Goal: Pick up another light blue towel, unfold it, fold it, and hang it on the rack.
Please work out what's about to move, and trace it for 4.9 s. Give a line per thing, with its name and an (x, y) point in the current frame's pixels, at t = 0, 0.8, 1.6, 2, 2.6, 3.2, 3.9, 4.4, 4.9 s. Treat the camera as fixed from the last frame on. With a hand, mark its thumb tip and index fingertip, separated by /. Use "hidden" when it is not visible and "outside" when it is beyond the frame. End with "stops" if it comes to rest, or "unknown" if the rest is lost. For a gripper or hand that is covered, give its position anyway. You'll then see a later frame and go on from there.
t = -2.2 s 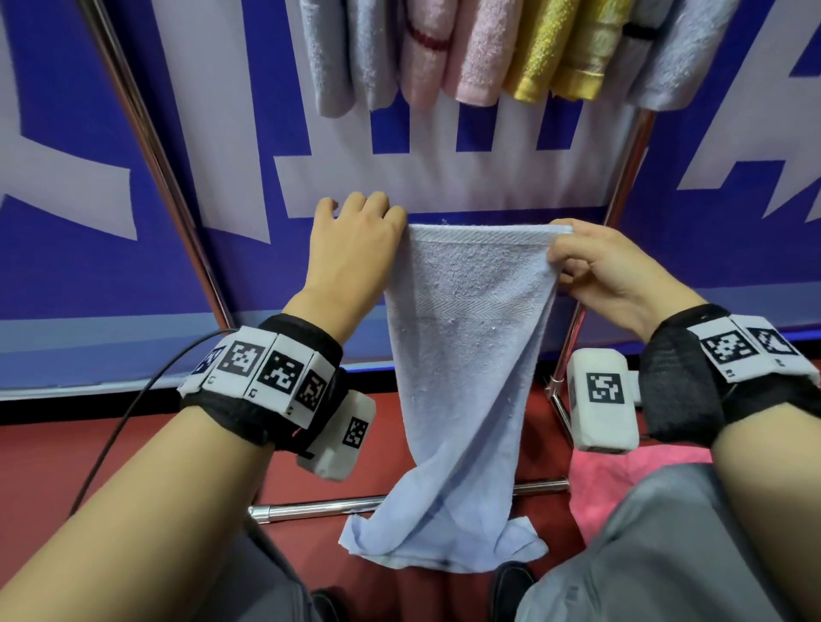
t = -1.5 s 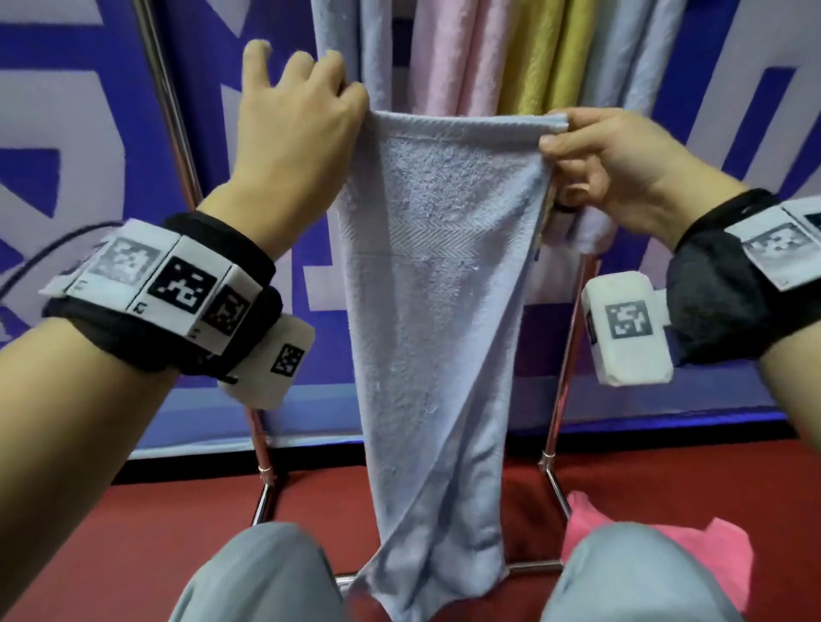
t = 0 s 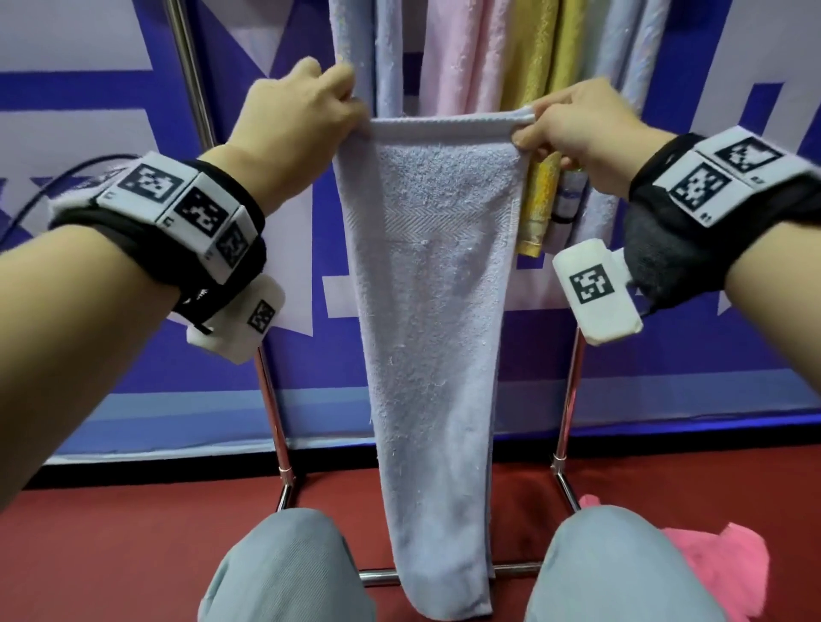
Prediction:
light blue towel: (434, 353) (446, 359) (477, 396) (483, 406) (485, 399) (485, 387) (451, 306) (446, 333) (431, 330)
left hand: (327, 112)/(339, 113) (351, 205)/(350, 228) (471, 245)/(484, 256) (453, 247)/(474, 271) (446, 223)/(473, 218) (469, 196)/(447, 198) (436, 21)/(408, 36) (409, 77)/(381, 75) (391, 88)/(366, 70)
right hand: (513, 147)/(510, 123) (515, 206)/(522, 192) (489, 252)/(491, 246) (476, 268)/(483, 277) (491, 238)/(524, 260) (534, 205)/(525, 221) (527, 45)/(518, 83) (485, 83)/(479, 111) (478, 79)/(494, 106)

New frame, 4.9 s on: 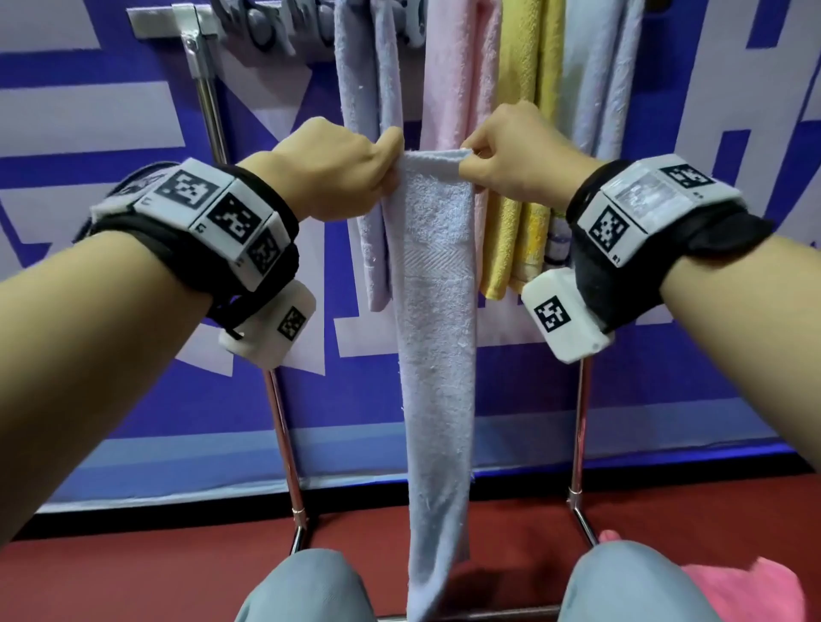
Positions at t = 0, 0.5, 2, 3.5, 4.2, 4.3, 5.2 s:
light blue towel: (437, 372) (439, 381) (421, 418) (405, 406) (408, 402) stops
left hand: (394, 164)/(373, 151) (384, 171)/(370, 172) (403, 208)/(412, 214) (379, 224)/(389, 220) (386, 220)/(396, 215) (387, 220)/(399, 215) (392, 218)/(405, 211)
right hand: (469, 153)/(484, 173) (458, 175)/(457, 191) (468, 331)/(461, 333) (437, 456)/(434, 443) (437, 452)/(440, 446) stops

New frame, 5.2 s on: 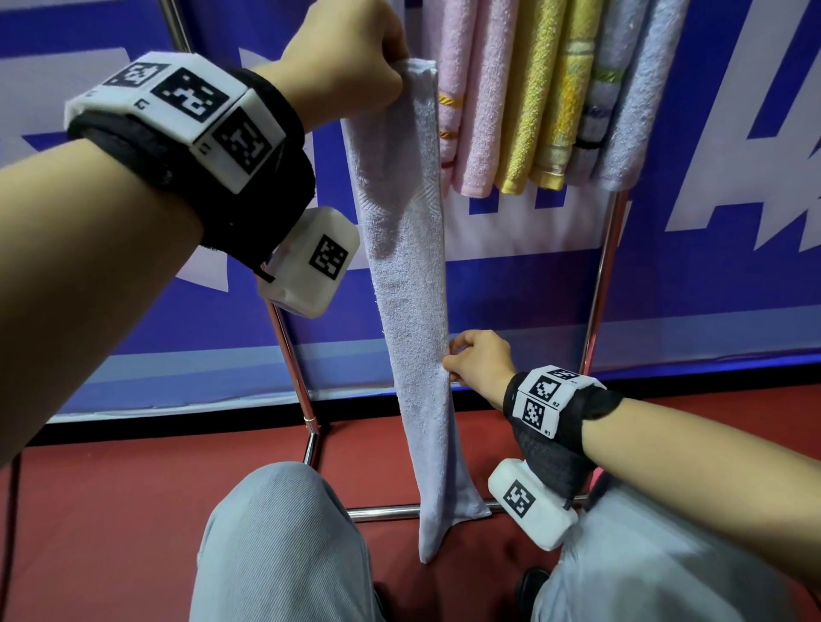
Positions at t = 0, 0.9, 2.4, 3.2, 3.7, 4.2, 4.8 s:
light blue towel: (413, 308) (405, 297) (390, 264) (363, 166) (298, 34) outside (293, 15)
left hand: (388, 77)/(405, 69) (300, 29)/(311, 16) (389, 77)/(426, 122) outside unknown
right hand: (447, 364)/(446, 358) (447, 340)/(448, 343) (412, 46)/(415, 19) outside unknown

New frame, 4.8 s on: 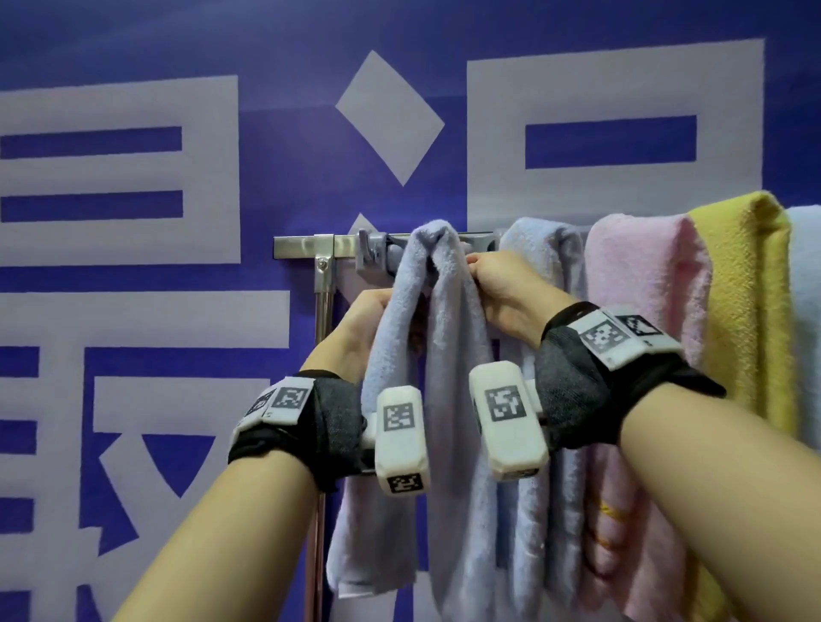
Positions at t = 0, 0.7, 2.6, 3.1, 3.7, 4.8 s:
light blue towel: (443, 404) (441, 413) (449, 403) (453, 395) (442, 397) (451, 380)
left hand: (425, 292)/(442, 312) (413, 382)/(438, 398) (434, 498)/(448, 510) (476, 420)/(448, 403) (437, 421)/(438, 429) outside
right hand: (452, 269)/(441, 267) (469, 378)/(442, 382) (480, 476)/(466, 467) (476, 482)/(456, 477) (488, 572)/(473, 570) outside/(457, 605)

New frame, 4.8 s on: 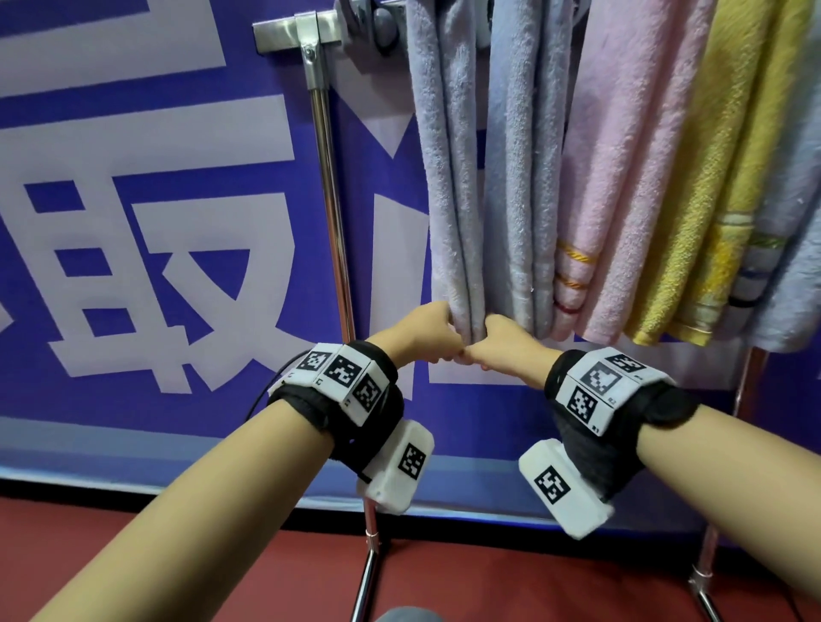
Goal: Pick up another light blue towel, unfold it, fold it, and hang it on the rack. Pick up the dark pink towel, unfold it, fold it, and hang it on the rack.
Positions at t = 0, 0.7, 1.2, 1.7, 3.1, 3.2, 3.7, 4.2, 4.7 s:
light blue towel: (452, 173) (446, 177) (447, 182) (443, 181) (435, 176) stops
left hand: (456, 350)/(465, 352) (455, 355)/(430, 354) (445, 355)/(437, 356) (452, 69)/(444, 68) (585, 123)/(619, 132) (596, 175)/(626, 187) (613, 391)/(644, 412) (621, 491)/(651, 507) (661, 532)/(684, 547)
right hand: (453, 357)/(456, 345) (474, 357)/(476, 363) (484, 345)/(475, 352) (504, 252)/(475, 243) (635, 285)/(604, 289) (657, 302)/(626, 304) (721, 431)/(707, 441) outside/(794, 540) outside

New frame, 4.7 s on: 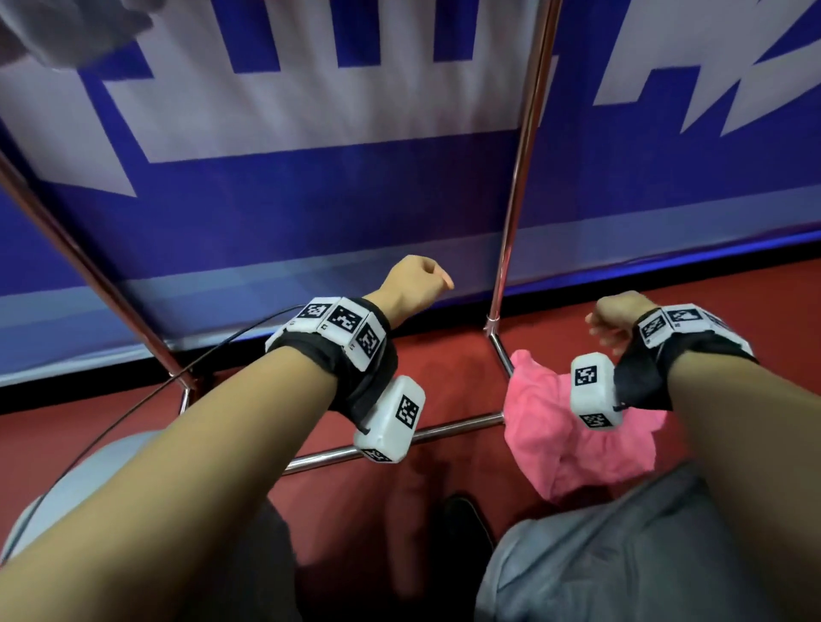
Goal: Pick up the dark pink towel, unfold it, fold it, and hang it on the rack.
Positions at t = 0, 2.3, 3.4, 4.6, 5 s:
dark pink towel: (575, 439) (581, 394) (565, 395) (540, 421) (499, 376)
left hand: (439, 282)/(454, 288) (406, 292)/(434, 295) (402, 277)/(419, 278) (406, 272)/(426, 275) (398, 255)/(413, 253)
right hand: (598, 315)/(588, 324) (514, 405)/(513, 411) (488, 414)/(488, 404) (487, 385)/(487, 383) (488, 289)/(480, 289)

